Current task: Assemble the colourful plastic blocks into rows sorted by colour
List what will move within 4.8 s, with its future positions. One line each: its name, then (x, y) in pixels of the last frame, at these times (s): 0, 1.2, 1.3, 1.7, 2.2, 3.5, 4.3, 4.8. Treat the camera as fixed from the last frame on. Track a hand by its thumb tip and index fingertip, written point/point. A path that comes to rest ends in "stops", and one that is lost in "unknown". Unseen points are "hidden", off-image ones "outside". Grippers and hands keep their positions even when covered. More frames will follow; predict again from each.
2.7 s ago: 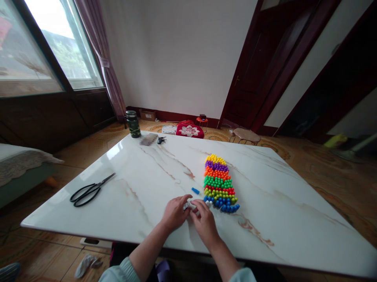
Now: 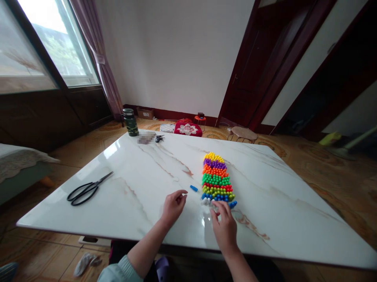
single blue block: (194, 188) (194, 188) (194, 188) (194, 188) (194, 188) (194, 198) (244, 206) hidden
white block cluster: (213, 206) (231, 215) (231, 212) (230, 210) stops
left hand: (186, 195)/(188, 192) (191, 206)/(193, 201) (191, 207)/(194, 202) (191, 207)/(193, 203) (191, 207)/(194, 203) (193, 199)/(198, 197) (192, 206)/(194, 202) (189, 206)/(193, 203)
right hand: (214, 209)/(212, 202) (237, 215)/(234, 211) (235, 213)/(234, 209) (228, 212)/(239, 203) (227, 209)/(235, 199) (234, 214)/(239, 208) (241, 206)/(240, 203) (247, 209)/(248, 207)

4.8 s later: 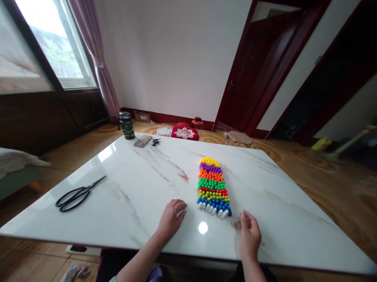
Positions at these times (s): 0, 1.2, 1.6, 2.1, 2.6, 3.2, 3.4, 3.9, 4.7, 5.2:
single blue block: hidden (233, 211) (240, 211) (241, 214) (241, 213) (231, 209) hidden hidden hidden hidden
left hand: (184, 211)/(188, 208) (181, 212)/(188, 209) (180, 210)/(187, 209) (182, 210)/(185, 210) (184, 212)/(185, 211) (183, 211)/(185, 211) (184, 210)/(186, 212) (183, 211)/(186, 212) (182, 211)/(186, 210) (214, 216)/(203, 184)
right hand: (242, 213)/(243, 211) (231, 213)/(235, 212) (238, 214)/(240, 211) (239, 215)/(239, 212) (239, 216)/(238, 211) (233, 211)/(231, 205) (229, 215)/(232, 215) (222, 213)/(227, 215) (224, 210)/(229, 215) (234, 191)/(232, 183)

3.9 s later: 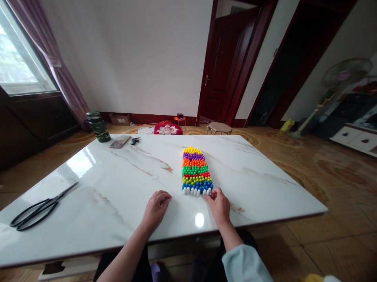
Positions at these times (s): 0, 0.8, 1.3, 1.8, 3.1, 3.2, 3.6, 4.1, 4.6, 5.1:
white block cluster: (207, 193) (206, 190) (207, 192) (196, 199) (146, 197) stops
bunch of colourful plastic blocks: (196, 171) (196, 171) (197, 173) (190, 171) (154, 170) (151, 171) (142, 178) (137, 174) (128, 173) (126, 174)
left hand: (168, 199)/(171, 200) (168, 200)/(172, 199) (199, 199)/(186, 171) (192, 195)/(186, 172) (145, 178)/(139, 168) (142, 176)/(136, 167) (120, 176)/(118, 169) (139, 207)/(135, 183) (126, 199)/(125, 180) (125, 198)/(120, 179)
right hand: (206, 194)/(211, 195) (207, 191)/(213, 195) (215, 172)/(214, 167) (195, 172)/(195, 169) (162, 159)/(164, 154) (151, 160)/(154, 155) (168, 185)/(170, 171) (136, 184)/(146, 171) (182, 139)/(185, 140) (143, 144)/(141, 149)

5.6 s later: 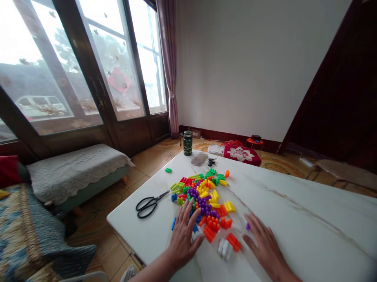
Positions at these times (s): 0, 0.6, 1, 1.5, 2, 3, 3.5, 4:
white block cluster: (224, 249) (224, 249) (224, 249) (224, 249) (224, 249) (224, 249) (224, 249) (215, 207)
bunch of colourful plastic blocks: (200, 200) (200, 203) (200, 203) (207, 207) (201, 200) (202, 201) (203, 201) (199, 197)
small green block: (168, 170) (172, 171) (200, 168) hidden hidden hidden hidden hidden
left hand: (202, 231)/(200, 208) (179, 171)/(175, 169) (206, 169)/(204, 168) (221, 180)/(224, 181) (216, 230)/(218, 205) (201, 198)/(204, 191) (213, 251)/(206, 216) (209, 237)/(211, 214)
right hand: (241, 232)/(242, 214) (242, 247)/(243, 222) (241, 247)/(242, 222) (241, 246)/(242, 222) (240, 240)/(242, 221) (240, 240)/(243, 221) (235, 255)/(239, 221) (217, 210)/(210, 199)

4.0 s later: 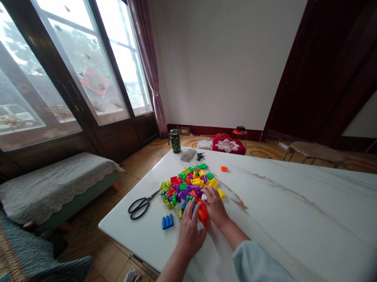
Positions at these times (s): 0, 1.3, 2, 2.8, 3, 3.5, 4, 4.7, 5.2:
black scissors: (143, 205) (143, 205) (143, 205) (149, 199) (142, 199) (134, 205) stops
white block cluster: (205, 198) (198, 201) (198, 201) (198, 201) (198, 201) (198, 201) (210, 203) (246, 216) (248, 215)
bunch of colourful plastic blocks: (190, 191) (193, 193) (194, 197) (194, 197) (194, 197) (196, 197) (203, 200) (228, 214) (228, 214)
small orange block: (224, 168) (220, 172) (221, 183) stops
left hand: (201, 226)/(201, 205) (205, 226)/(204, 209) (195, 214)/(203, 211) (149, 204)/(148, 198) (142, 204)/(140, 199) (172, 185)/(174, 182) (199, 200)/(197, 193) (234, 212)/(230, 200) (186, 173)/(184, 168)
right hand: (207, 200)/(200, 191) (219, 176)/(216, 175) (219, 222)/(222, 207) (220, 222)/(223, 208) (219, 222)/(223, 208) (216, 222)/(221, 204) (211, 223)/(215, 206) (258, 232)/(259, 220) (277, 231)/(272, 224)

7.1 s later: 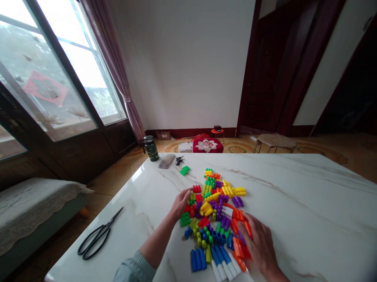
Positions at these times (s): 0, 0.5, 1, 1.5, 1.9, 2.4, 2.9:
wide green block: (185, 170) (188, 170) (199, 172) (206, 193) stops
left hand: (190, 190)/(193, 188) (190, 172)/(190, 165) (200, 176)/(202, 173) (212, 173)/(210, 167) (212, 178)/(216, 178) (197, 189)/(195, 181) (203, 186)/(204, 185)
right hand: (242, 225)/(242, 215) (235, 238)/(240, 214) (235, 234)/(239, 215) (235, 236)/(239, 214) (235, 234)/(239, 214) (235, 231)/(239, 214) (235, 231)/(238, 214)

